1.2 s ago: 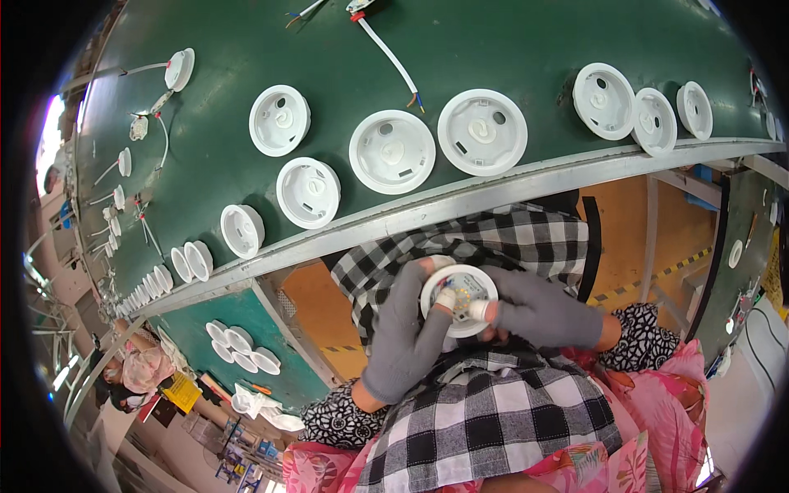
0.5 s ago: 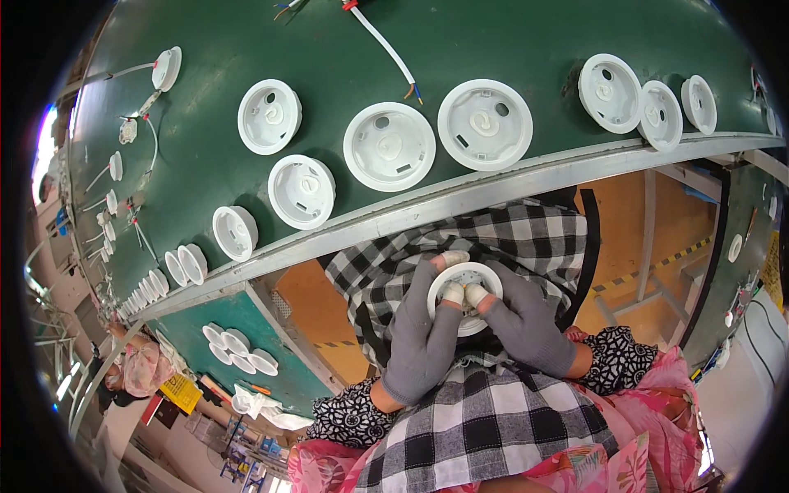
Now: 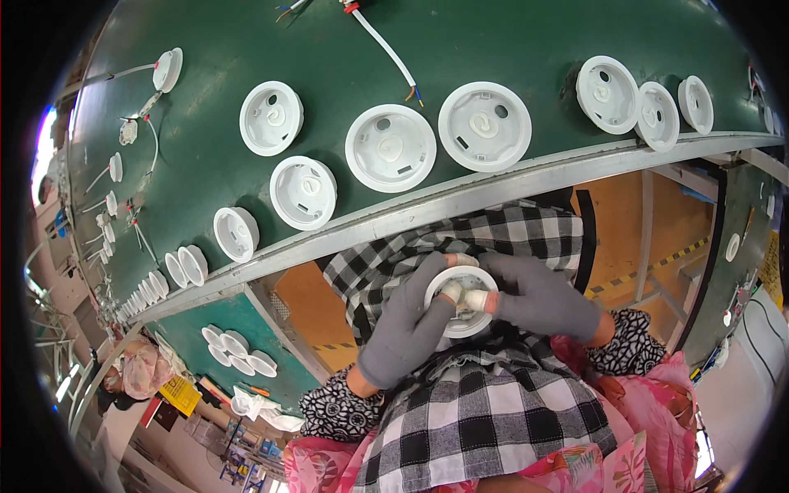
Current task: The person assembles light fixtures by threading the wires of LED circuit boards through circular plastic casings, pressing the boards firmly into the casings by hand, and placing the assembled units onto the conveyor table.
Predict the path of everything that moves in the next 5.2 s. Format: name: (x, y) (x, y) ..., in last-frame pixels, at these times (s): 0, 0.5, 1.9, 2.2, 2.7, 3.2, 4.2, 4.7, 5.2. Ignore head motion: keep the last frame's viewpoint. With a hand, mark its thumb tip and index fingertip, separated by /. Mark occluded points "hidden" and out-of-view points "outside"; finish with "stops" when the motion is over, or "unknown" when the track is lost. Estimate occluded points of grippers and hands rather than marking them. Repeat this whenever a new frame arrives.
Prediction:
white round casing with LED board: (461, 302) (457, 306) (454, 318) (459, 323) (447, 310) (456, 319) (480, 327) outside hidden
left hand: (451, 294)/(456, 257) (437, 313)/(427, 264) (446, 318)/(452, 282) (453, 331)/(456, 287) (446, 317)/(453, 274) (453, 325)/(455, 281) (444, 344)/(454, 279) (432, 322)/(449, 275) (404, 330)/(417, 281)
right hand: (478, 295)/(471, 282) (465, 306)/(456, 286) (463, 311)/(464, 295) (460, 315)/(462, 305) (473, 301)/(460, 300) (465, 312)/(461, 302) (504, 320)/(489, 308) outside unknown

